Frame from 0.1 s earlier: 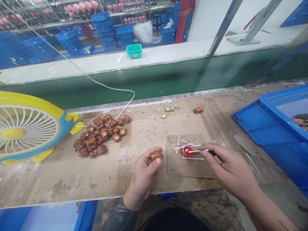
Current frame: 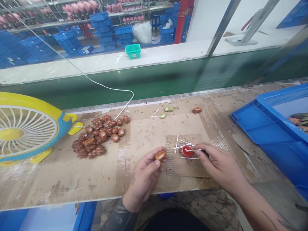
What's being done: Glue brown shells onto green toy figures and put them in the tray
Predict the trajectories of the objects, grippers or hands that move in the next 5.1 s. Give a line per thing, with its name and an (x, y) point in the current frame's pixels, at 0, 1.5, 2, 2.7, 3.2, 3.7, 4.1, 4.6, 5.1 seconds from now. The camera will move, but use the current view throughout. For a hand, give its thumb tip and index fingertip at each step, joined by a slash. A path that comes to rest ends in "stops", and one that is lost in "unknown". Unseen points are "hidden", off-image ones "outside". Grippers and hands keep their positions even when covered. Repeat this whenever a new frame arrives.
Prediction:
brown plastic shell: (161, 156) (168, 165) (169, 162) (170, 162) (168, 159) (169, 162) (170, 162) (172, 164) (171, 165)
white cotton swab: (193, 150) (184, 160) (192, 150) (184, 159) (190, 159) (195, 150) (198, 149) (186, 163) (185, 161)
left hand: (162, 160)/(162, 148) (175, 174)/(172, 158) (174, 170)/(165, 159) (172, 169)/(170, 157) (167, 161)/(167, 152) (174, 171)/(167, 156) (175, 172)/(169, 156) (176, 174)/(172, 156) (177, 174)/(173, 157)
right hand: (199, 152)/(194, 151) (190, 158)/(186, 158) (196, 148)/(193, 149) (188, 157)/(184, 160) (197, 156)/(193, 157) (199, 149)/(196, 149) (204, 149)/(201, 149) (191, 161)/(187, 161) (190, 159)/(186, 162)

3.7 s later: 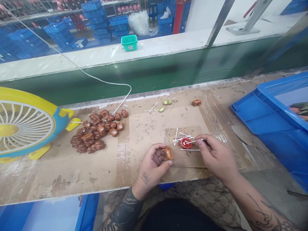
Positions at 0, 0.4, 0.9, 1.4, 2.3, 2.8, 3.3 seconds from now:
white cotton swab: (194, 141) (197, 140) (185, 154) (184, 152) (193, 141) (184, 149) (182, 149)
left hand: (173, 162)/(166, 148) (174, 163)/(168, 147) (175, 165)/(171, 148) (176, 165)/(172, 148) (173, 160)/(169, 146) (174, 161)/(171, 146) (170, 156)/(171, 147)
right hand: (197, 140)/(195, 140) (203, 139)/(200, 140) (190, 151)/(186, 152) (189, 150)/(185, 152) (197, 138)/(194, 140) (190, 145)/(186, 147) (188, 147)/(185, 151)

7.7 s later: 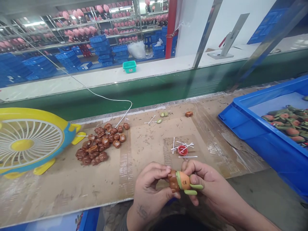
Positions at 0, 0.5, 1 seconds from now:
brown plastic shell: (173, 181) (175, 190) (174, 187)
green and orange toy figure: (185, 182) (188, 193) (185, 187)
left hand: (181, 197)/(170, 173) (180, 205)/(171, 181) (180, 199)/(171, 178)
right hand: (188, 177)/(187, 180) (193, 188)/(191, 190) (188, 179)/(186, 184)

